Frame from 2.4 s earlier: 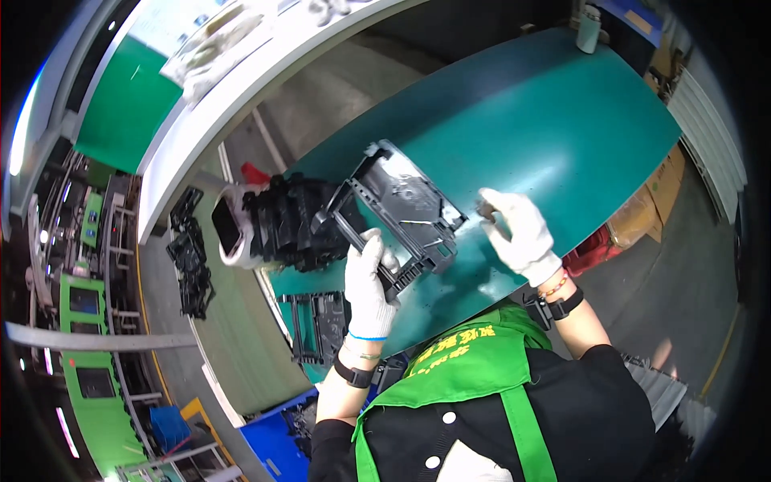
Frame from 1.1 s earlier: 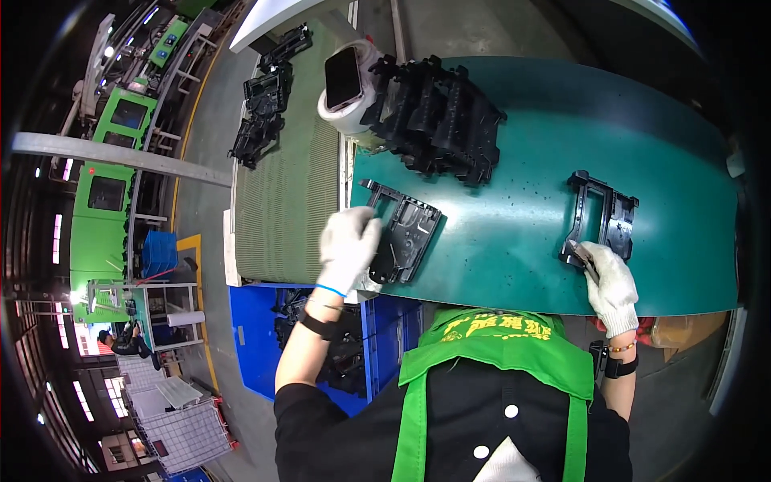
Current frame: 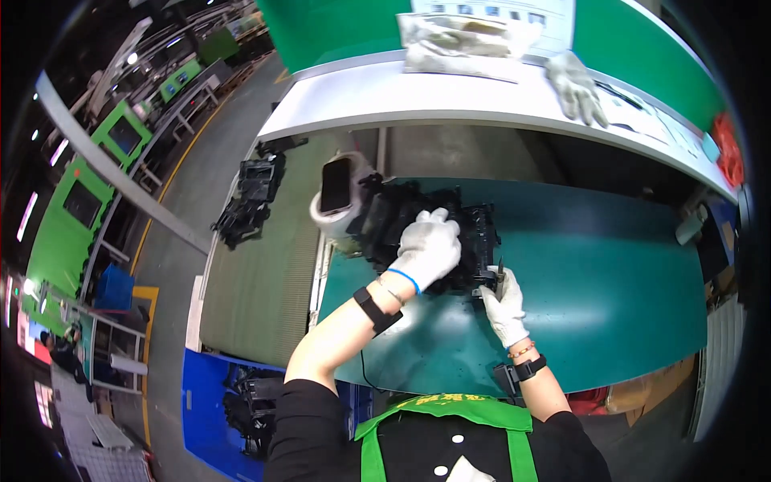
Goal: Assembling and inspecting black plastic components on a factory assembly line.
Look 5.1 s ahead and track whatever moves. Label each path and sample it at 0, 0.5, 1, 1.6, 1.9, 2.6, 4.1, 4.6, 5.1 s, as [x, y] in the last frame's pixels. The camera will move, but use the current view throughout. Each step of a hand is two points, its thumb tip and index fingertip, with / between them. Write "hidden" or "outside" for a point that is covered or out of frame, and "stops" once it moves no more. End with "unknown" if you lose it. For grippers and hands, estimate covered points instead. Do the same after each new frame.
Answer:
small metal trimming knife: [500, 277] [492, 326] [452, 346] [465, 327] [402, 308] [581, 289] [434, 321] [445, 331] [425, 341]
black plastic frame: [241, 221] [241, 221] [241, 222] [251, 249] [294, 310] [368, 354] [383, 335] stops
black plastic frame: hidden [243, 223] [248, 223] [258, 258] [299, 323] [539, 332] [549, 331] stops
left hand: [452, 235]/[456, 220] [255, 237]/[260, 245] [229, 220]/[232, 252] [239, 267]/[232, 268] [273, 336]/[242, 321] [322, 315]/[333, 302] [389, 333]/[385, 309] [353, 321]/[374, 313] [360, 324]/[370, 319]
right hand: [489, 290]/[497, 268] [491, 320]/[487, 297] [454, 351]/[436, 326] [458, 335]/[448, 314] [389, 333]/[387, 289] [566, 308]/[564, 284] [441, 340]/[443, 318] [451, 348]/[457, 330] [436, 353]/[437, 336]

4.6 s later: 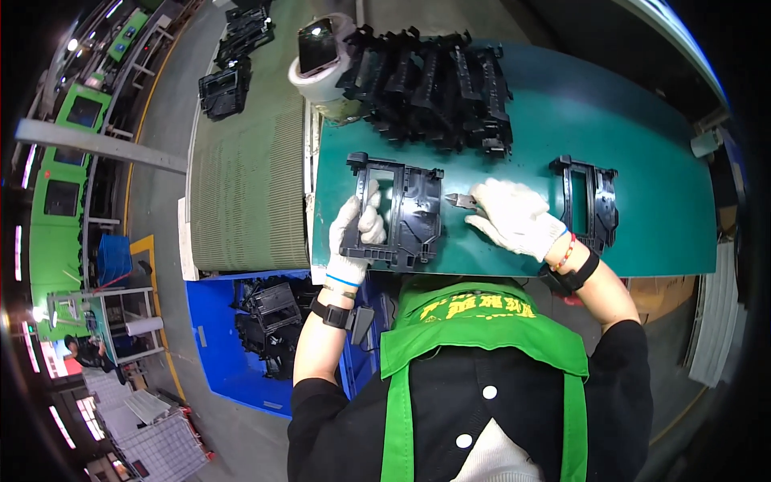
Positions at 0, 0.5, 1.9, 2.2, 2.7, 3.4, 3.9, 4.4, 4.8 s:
small metal trimming knife: [465, 201] [441, 216] [581, 240] [575, 228] [570, 227] [605, 179] [594, 186] [606, 248] [595, 244]
black plastic frame: [587, 205] [587, 205] [554, 215] [554, 216] [554, 214] [571, 194] [578, 200] [575, 211] [570, 215]
left hand: [354, 199]/[379, 186] [363, 203]/[373, 197] [524, 209]/[513, 170] [521, 209]/[514, 172] [522, 209]/[516, 172] [560, 202]/[555, 171] [572, 218]/[566, 181] [577, 244]/[577, 205] [572, 248]/[574, 209]
right hand: [474, 221]/[478, 199] [456, 229]/[454, 208] [585, 255]/[590, 236] [584, 244]/[588, 226] [584, 235]/[586, 222] [605, 201]/[615, 184] [594, 212]/[602, 199] [597, 249]/[592, 250] [588, 241]/[580, 242]

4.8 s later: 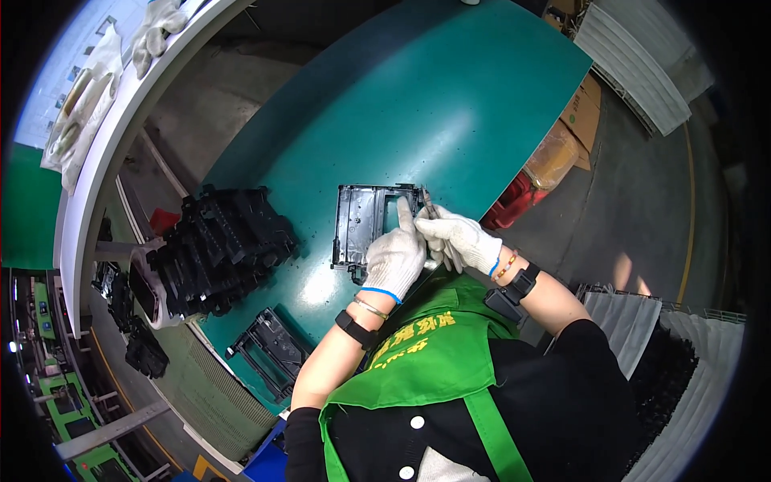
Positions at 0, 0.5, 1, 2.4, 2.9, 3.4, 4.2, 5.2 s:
small metal trimming knife: [431, 212] [459, 213] [398, 234] [389, 165] [310, 203] [304, 194] [277, 347] [285, 341]
black plastic frame: [271, 353] [271, 353] [275, 353] [277, 197] [249, 219] [253, 213] stops
black plastic frame: [376, 229] [382, 211] [373, 206] [336, 160] [274, 196] stops
black plastic frame: [146, 351] [146, 351] [146, 351] [146, 351] [146, 351] [146, 351] [149, 377] [152, 370]
left hand: [421, 233]/[394, 200] [389, 201]/[383, 187] [275, 360]/[266, 350] [267, 199]/[254, 173] [249, 250]/[226, 226] [259, 269]/[225, 244] [179, 370]/[169, 374] [160, 340]/[156, 348]
right hand: [419, 222]/[420, 224] [436, 243]/[424, 199] [409, 242]/[387, 226] [363, 193]/[365, 169] [311, 225]/[298, 197] [309, 219]/[291, 187] [279, 342]/[267, 339] [295, 336]/[278, 337]

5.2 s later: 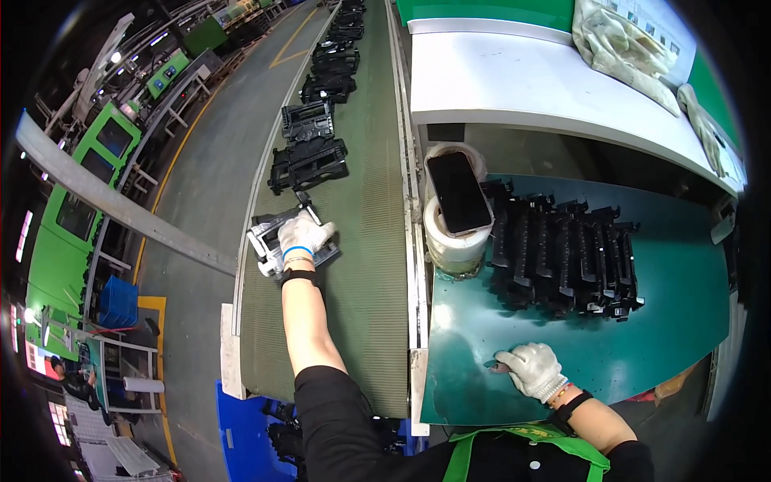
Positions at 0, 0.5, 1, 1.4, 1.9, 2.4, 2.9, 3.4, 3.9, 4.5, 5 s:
small metal trimming knife: [499, 366] [500, 362] [565, 347] [610, 333] [615, 351] [629, 351] [620, 355] [621, 361] [621, 362] [618, 363] [610, 358]
black plastic frame: [292, 239] [393, 385] [587, 405] [564, 385] [579, 380] [599, 393] [605, 391] [608, 392] [605, 393] [569, 366] [584, 364]
black plastic frame: [295, 234] [385, 366] [575, 404] [500, 400] [536, 375] stops
left hand: [330, 224]/[307, 221] [369, 295]/[380, 301] [585, 344]/[570, 345] [509, 357]/[510, 343] [548, 364]/[530, 347] [557, 372]/[579, 349] [571, 370]/[595, 352] [575, 374]/[599, 356] [573, 376]/[597, 356] [540, 383]/[534, 367] [556, 377]/[552, 367]

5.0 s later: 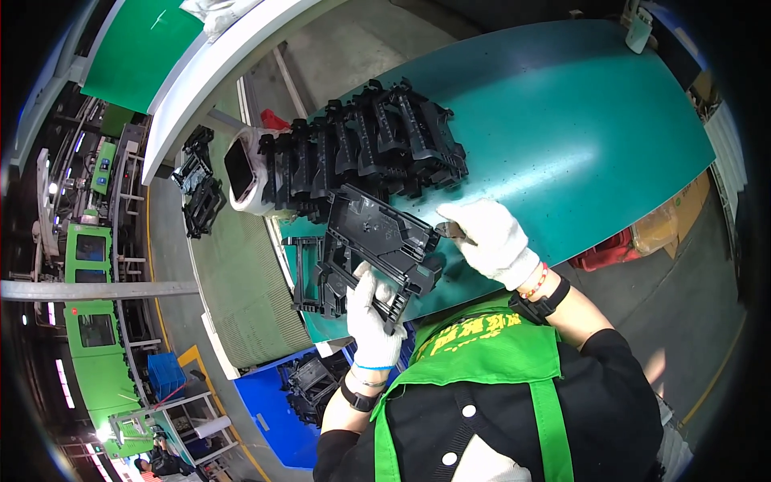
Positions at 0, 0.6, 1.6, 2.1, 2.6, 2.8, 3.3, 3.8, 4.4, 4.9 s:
small metal trimming knife: [451, 230] [456, 298] [546, 230] [545, 160] [497, 147] [539, 162] [415, 273] [369, 265] [372, 264] [358, 276]
black plastic frame: [378, 251] [441, 259] [551, 192] [516, 131] [472, 123] [465, 126] stops
black plastic frame: [317, 276] [317, 276] [413, 278] [461, 124] [441, 129] stops
black plastic frame: hidden hidden hidden hidden hidden hidden [291, 393] [329, 370] [340, 381] [316, 404]
black plastic frame: hidden hidden hidden hidden hidden hidden hidden [367, 360] [362, 369] [344, 374]
left hand: [362, 271]/[366, 263] [434, 266]/[433, 259] [391, 293]/[395, 247] [467, 111]/[460, 93] [458, 171]/[441, 149] [408, 240]/[391, 215] [334, 359]/[320, 356] [340, 380]/[346, 388] [343, 385]/[338, 387] [324, 417]/[329, 416]
right hand: [454, 232]/[443, 210] [467, 300]/[452, 286] [544, 254]/[536, 228] [526, 171]/[528, 145] [494, 165]/[490, 138] [519, 161]/[517, 131] [420, 296]/[417, 293] [373, 275]/[359, 261] [374, 273]/[364, 258] [363, 284]/[349, 271]

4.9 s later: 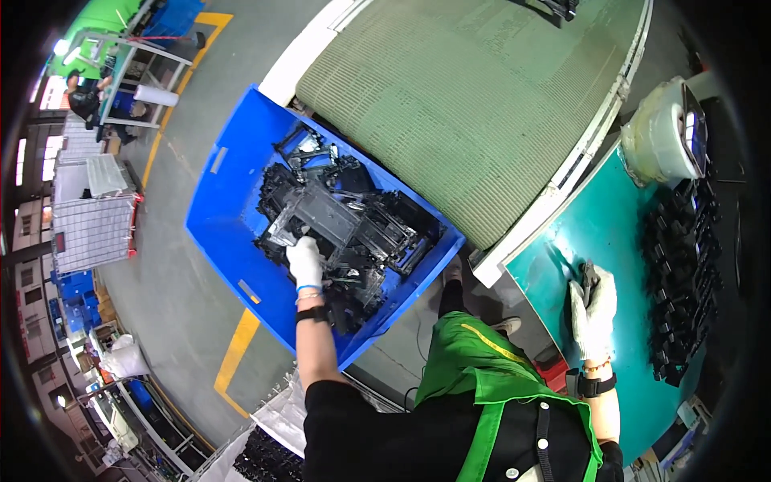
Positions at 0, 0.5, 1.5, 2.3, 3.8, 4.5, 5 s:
small metal trimming knife: [588, 282] [590, 303] [646, 430] [627, 390] [621, 346] [647, 324] [632, 348]
black plastic frame: [316, 219] [458, 304] [639, 369] [608, 313] [627, 305] [622, 330] [620, 351]
black plastic frame: [383, 235] [518, 321] [647, 415] [640, 408] stops
left hand: [305, 239]/[307, 241] [440, 324]/[478, 295] [610, 345]/[628, 349] [595, 284]/[590, 256] [595, 291]/[604, 282] [602, 332]/[615, 289] [595, 355]/[615, 322]
right hand: [577, 286]/[591, 267] [577, 339]/[584, 268] [638, 441]/[653, 431] [618, 399]/[631, 390] [610, 353]/[626, 342] [634, 339]/[655, 326] [621, 356]/[623, 349]

